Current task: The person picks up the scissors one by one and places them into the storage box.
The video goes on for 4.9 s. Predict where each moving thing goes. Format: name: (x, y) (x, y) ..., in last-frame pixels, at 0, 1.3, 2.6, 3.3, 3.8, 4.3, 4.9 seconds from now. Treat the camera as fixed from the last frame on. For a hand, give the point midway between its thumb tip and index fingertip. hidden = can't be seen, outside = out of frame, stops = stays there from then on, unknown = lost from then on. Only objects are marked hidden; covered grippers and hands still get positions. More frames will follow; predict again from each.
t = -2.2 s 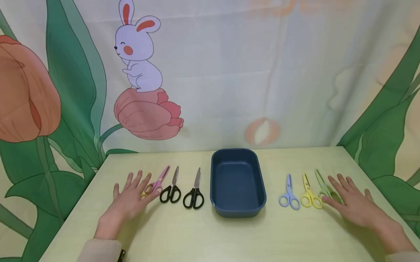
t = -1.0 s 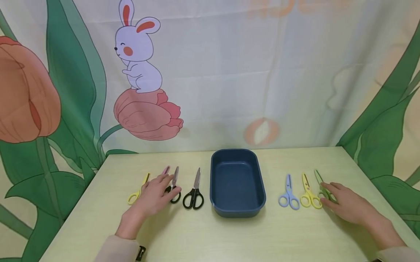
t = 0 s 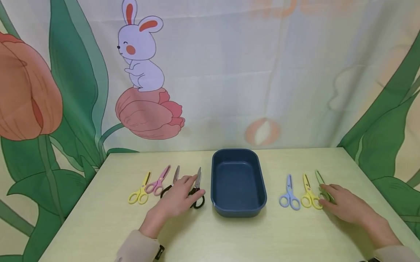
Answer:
light green scissors: (324, 187) (324, 187) (324, 187) (323, 187) (322, 181) (309, 172) (286, 164)
left hand: (197, 176) (209, 173) stops

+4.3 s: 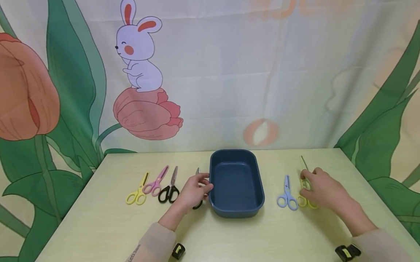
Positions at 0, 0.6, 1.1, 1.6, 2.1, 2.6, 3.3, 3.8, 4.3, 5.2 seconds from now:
light green scissors: (306, 172) (284, 164) (259, 162) (247, 167) (241, 167) (235, 172) (234, 179) (233, 179) (236, 185) (236, 185)
right hand: (287, 179) (268, 173) (249, 173) (237, 177) (231, 178) (224, 181) (223, 184) (222, 184) (225, 177) (259, 168)

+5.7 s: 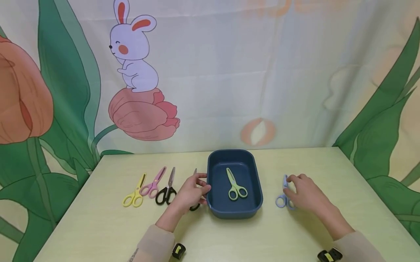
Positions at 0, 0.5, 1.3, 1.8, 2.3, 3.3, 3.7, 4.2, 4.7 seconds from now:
yellow scissors: (306, 189) (306, 189) (306, 189) (303, 187) (302, 186) (296, 173) (282, 167) (261, 167) (246, 171)
right hand: (272, 180) (281, 183) (281, 189) (284, 191) (284, 191) (278, 182) (266, 179) (249, 176) (235, 182)

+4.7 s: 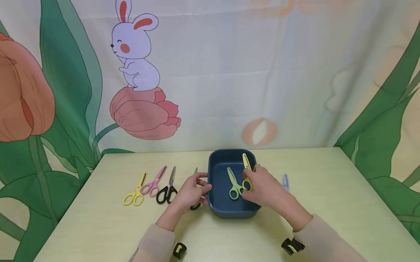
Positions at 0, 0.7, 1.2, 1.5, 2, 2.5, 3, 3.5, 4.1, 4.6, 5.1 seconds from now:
yellow scissors: (247, 170) (237, 171) (238, 177) (238, 177) (239, 177) (241, 183) stops
right hand: (235, 181) (226, 184) (225, 188) (224, 187) (225, 183) (232, 174) (253, 171) (264, 188) (266, 191) (268, 190) (267, 186)

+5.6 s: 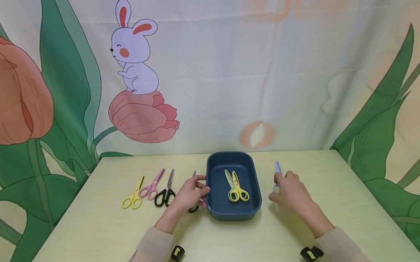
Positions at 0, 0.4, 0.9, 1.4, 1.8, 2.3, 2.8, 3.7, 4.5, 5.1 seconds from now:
light blue scissors: (278, 176) (273, 169) (261, 164) (244, 162) (232, 165) (222, 171) (222, 173) (221, 179) (222, 187) (222, 187)
right hand: (263, 182) (258, 177) (248, 174) (231, 174) (219, 174) (211, 180) (212, 182) (210, 186) (220, 177) (242, 166)

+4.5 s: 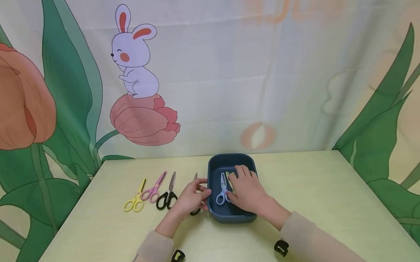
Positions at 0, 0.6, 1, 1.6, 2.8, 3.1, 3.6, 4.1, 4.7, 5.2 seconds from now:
black-handled scissors: (195, 212) (195, 212) (195, 212) (195, 212) (195, 190) (194, 190) (193, 185) (196, 173) (218, 174) (230, 175)
left hand: (206, 179) (206, 179) (205, 179) (198, 179) (197, 196) (197, 196) (196, 190) (199, 181) (218, 181) (230, 185)
right hand: (222, 179) (243, 167) (248, 170) (247, 176) stops

